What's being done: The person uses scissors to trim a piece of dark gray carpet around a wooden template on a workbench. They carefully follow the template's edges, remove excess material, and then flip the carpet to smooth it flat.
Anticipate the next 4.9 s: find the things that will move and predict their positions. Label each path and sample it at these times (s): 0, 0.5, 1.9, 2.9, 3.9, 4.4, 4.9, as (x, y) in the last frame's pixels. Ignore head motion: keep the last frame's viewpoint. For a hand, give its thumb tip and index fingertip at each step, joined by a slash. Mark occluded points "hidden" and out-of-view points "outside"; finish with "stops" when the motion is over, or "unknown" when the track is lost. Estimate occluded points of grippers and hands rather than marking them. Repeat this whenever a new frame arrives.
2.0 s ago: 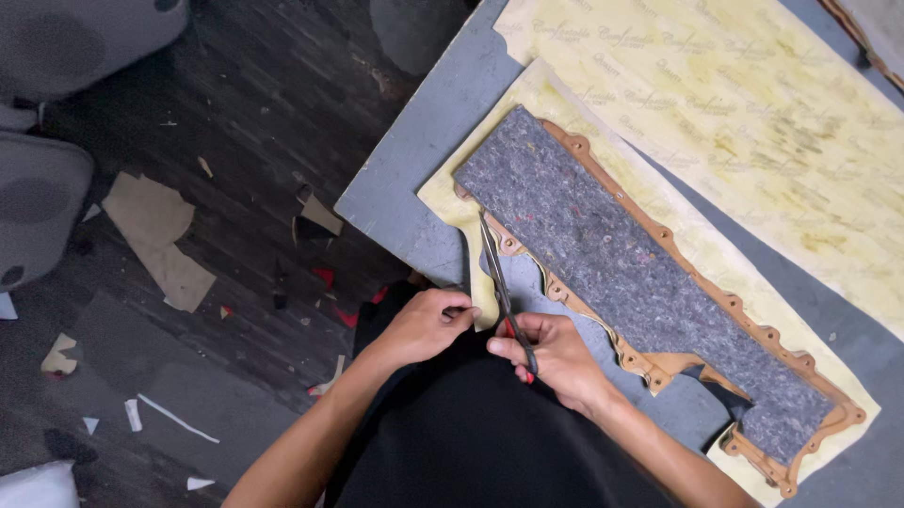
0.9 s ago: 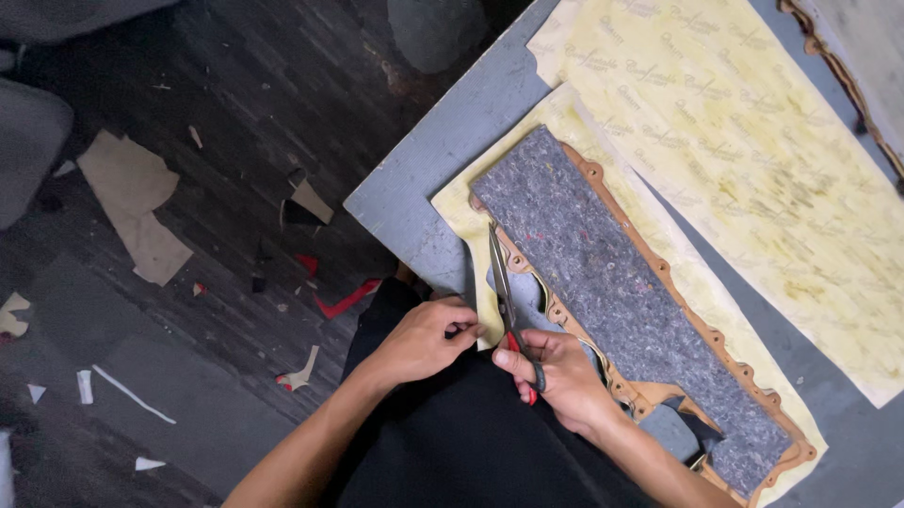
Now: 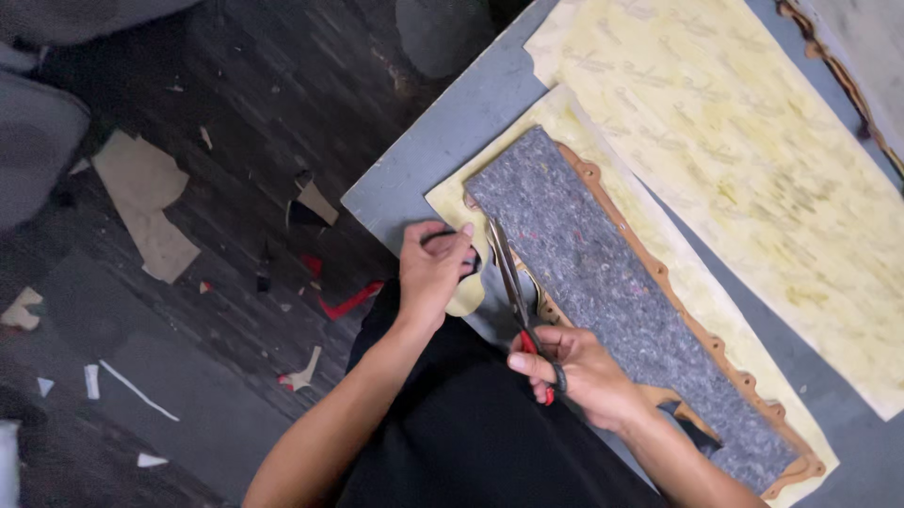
red and black scissors: (521, 317) (515, 317) (517, 311) (543, 289) (544, 241) (544, 240) (550, 266)
felt-padded wooden template on yellow-backed fabric: (621, 303) (627, 311) (615, 295) (608, 309) (598, 315) (598, 324) (617, 336)
left hand: (466, 234)/(444, 229) (458, 235)/(465, 227) (460, 241)/(470, 239) (455, 252)/(468, 249) (441, 262)/(454, 260) (445, 264)/(458, 262) (433, 254)/(445, 251)
right hand: (512, 360)/(514, 357) (506, 354)/(508, 356) (513, 331)/(525, 350) (553, 322)/(563, 330) (578, 284)/(584, 271) (583, 284)/(579, 264) (556, 307)/(558, 293)

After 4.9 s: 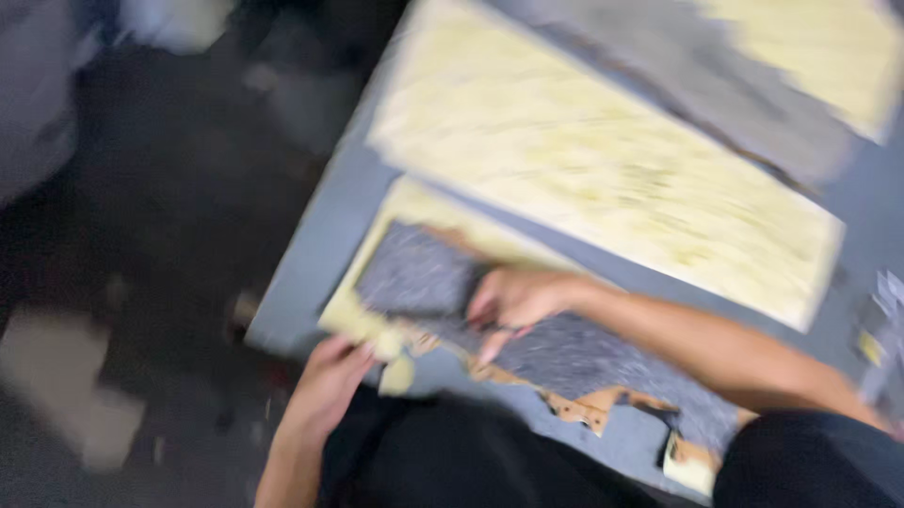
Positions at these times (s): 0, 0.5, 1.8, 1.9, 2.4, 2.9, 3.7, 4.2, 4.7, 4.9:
red and black scissors: (466, 323) (485, 380) (783, 418) (783, 416) (786, 414) (781, 449) outside (756, 505) (767, 488) (760, 470)
felt-padded wooden template on yellow-backed fabric: (554, 347) (570, 354) (819, 413) (818, 416) (738, 408) (722, 415) (618, 343) (613, 342) (642, 337) (613, 343)
left hand: (367, 350)/(377, 340) (360, 296)/(364, 286) (782, 458)/(794, 451) (782, 466)/(794, 457) (737, 490)/(734, 470) (739, 452)/(731, 452) (678, 382)/(668, 369) (670, 413)/(653, 405) (684, 417)/(671, 407) (660, 427)/(646, 414)
right hand: (486, 360)/(486, 340) (481, 435)/(491, 418) (766, 433)/(765, 432) (764, 436)/(763, 433) (771, 435)/(766, 433) (762, 466)/(760, 459) outside outside outside outside/(751, 500)

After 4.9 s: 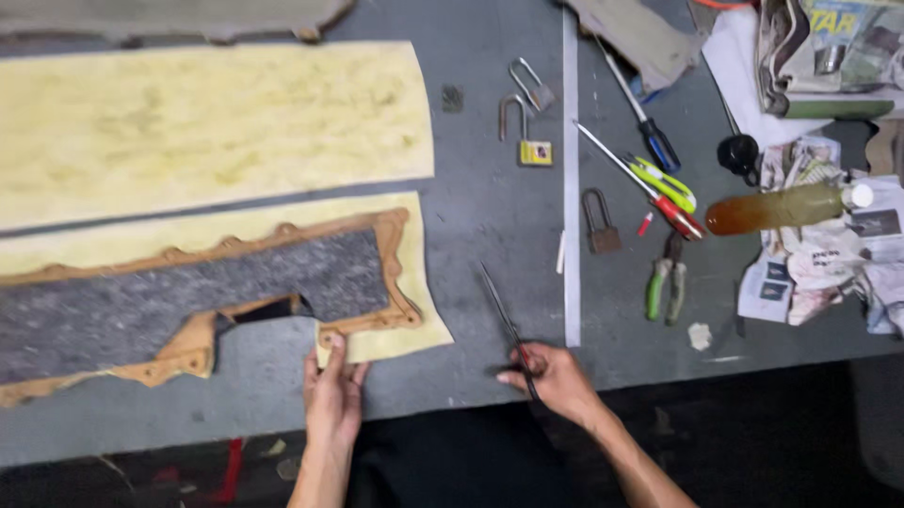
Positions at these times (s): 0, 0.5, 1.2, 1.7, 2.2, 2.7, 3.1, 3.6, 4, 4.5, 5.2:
red and black scissors: (513, 336) (511, 346) (507, 342) (511, 347) (509, 361) (512, 388) (491, 387) (491, 395) (483, 411) (480, 413) (497, 410)
felt-padded wooden template on yellow-backed fabric: (127, 310) (133, 346) (137, 348) (148, 352) (125, 357) (117, 360) (115, 362) (125, 368) (129, 371) (144, 352) (177, 346)
yellow fabric offcut strip: hidden hidden hidden hidden hidden hidden hidden hidden (369, 406) (374, 395) (387, 400)
left hand: (338, 351)/(336, 343) (339, 403)/(337, 390) (375, 390)/(373, 385) (383, 388)/(385, 380) (383, 389)/(384, 383) (390, 394)/(389, 384) (402, 400)/(387, 385) (403, 404)/(385, 387) (403, 404)/(385, 389) (418, 409)/(393, 384) (437, 416)/(406, 385)
right hand: (503, 385)/(516, 373) (509, 390)/(516, 372) (511, 393)/(516, 371) (516, 396)/(519, 374) (526, 407)/(526, 388) (552, 428)/(536, 406) (532, 423)/(522, 403) (531, 436)/(526, 413) (516, 461)/(521, 435) (503, 465)/(509, 442) (523, 463)/(533, 434)

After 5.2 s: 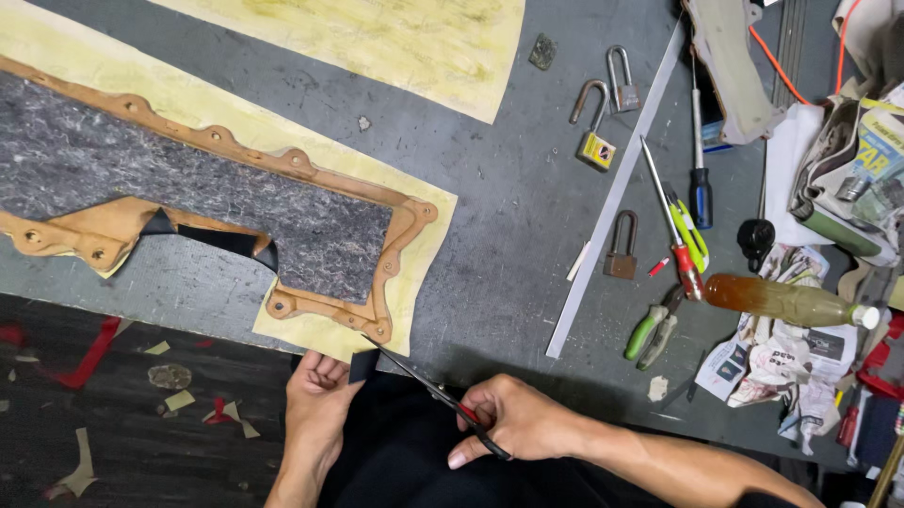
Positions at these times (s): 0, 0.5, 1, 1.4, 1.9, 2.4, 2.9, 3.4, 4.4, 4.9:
red and black scissors: (442, 397) (433, 399) (427, 391) (415, 395) (399, 372) (386, 368) (405, 383) (409, 381) (413, 375) (377, 366)
felt-padded wooden template on yellow-backed fabric: (92, 152) (15, 158) (6, 166) (1, 168) outside outside (82, 170) (86, 177) (69, 169) outside
yellow fabric offcut strip: (318, 336) (314, 342) (309, 349) (309, 348) (311, 343) (314, 347) (317, 362) (328, 363) (329, 358) (303, 349)
left hand: (367, 376)/(347, 329) (362, 364)/(341, 334) (355, 364)/(333, 333) (352, 366)/(330, 335) (352, 361)/(331, 331) (358, 368)/(338, 335) (298, 373)/(296, 353) (260, 336)/(272, 330) (275, 341)/(278, 329) (301, 343)/(281, 322)
right hand: (452, 463)/(468, 435) (447, 461)/(456, 437) (444, 458)/(457, 429) (431, 463)/(444, 440) (418, 430)/(429, 409) (404, 421)/(418, 403) (416, 438)/(431, 417) (425, 437)/(438, 416) (429, 426)/(442, 407) (398, 415)/(414, 397)

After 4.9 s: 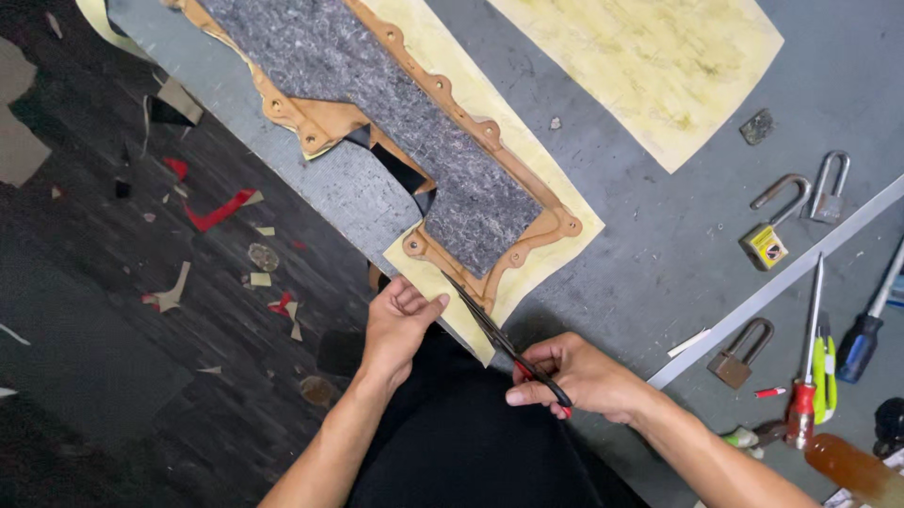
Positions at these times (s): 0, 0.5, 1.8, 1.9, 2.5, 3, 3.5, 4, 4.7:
red and black scissors: (506, 347) (510, 340) (501, 298) (498, 298) (493, 294) (483, 302) (453, 336) (394, 337) (393, 372)
felt-padded wooden template on yellow-backed fabric: (311, 49) (308, 60) (303, 63) (301, 64) (297, 69) (305, 65) (297, 68) (294, 51) (307, 65)
yellow fabric offcut strip: (444, 303) (444, 303) (435, 305) (433, 305) (433, 307) (432, 307) (410, 312) (373, 310) (273, 269)
left hand: (446, 298)/(436, 273) (443, 302)/(438, 274) (441, 310)/(436, 276) (441, 309)/(436, 275) (439, 312)/(435, 277) (435, 315)/(433, 277) (415, 328)/(423, 293) (364, 332)/(388, 305) (240, 269)/(276, 252)
right hand: (510, 398)/(525, 390) (519, 389)/(528, 384) (528, 352)/(538, 331) (524, 351)/(530, 329) (518, 349)/(524, 326) (501, 360)/(507, 335) (447, 390)/(464, 376) (360, 386)/(380, 379) (337, 414)/(355, 412)

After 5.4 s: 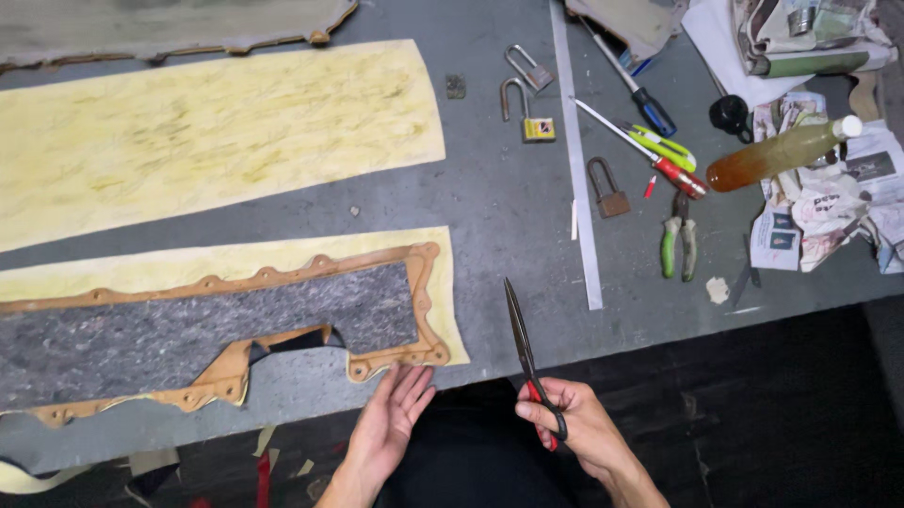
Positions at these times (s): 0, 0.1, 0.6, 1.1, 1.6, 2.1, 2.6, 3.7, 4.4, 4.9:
red and black scissors: (530, 370) (539, 358) (518, 307) (504, 337) (486, 413) (472, 430) (472, 431) (467, 404) (454, 391) (432, 387)
felt-padded wooden template on yellow-backed fabric: (162, 339) (154, 339) (138, 348) (168, 342) (162, 316) (145, 333) (137, 327) (125, 334) (121, 346) (115, 339)
left hand: (391, 369)/(415, 363) (390, 372)/(410, 366) (380, 381)/(397, 374) (399, 383)/(418, 378) (406, 283)/(428, 258) (453, 336)/(454, 341) (446, 347)/(452, 349) (447, 347)/(453, 348) (448, 353)/(457, 351) (446, 354)/(455, 350)
right hand: (518, 406)/(522, 404) (528, 392)/(529, 392) (514, 349)/(520, 346) (493, 374)/(499, 375) (481, 470)/(488, 454) (466, 489)/(471, 465) (462, 487)/(470, 465) (460, 458)/(477, 442) (445, 448)/(483, 446) (403, 442)/(439, 448)

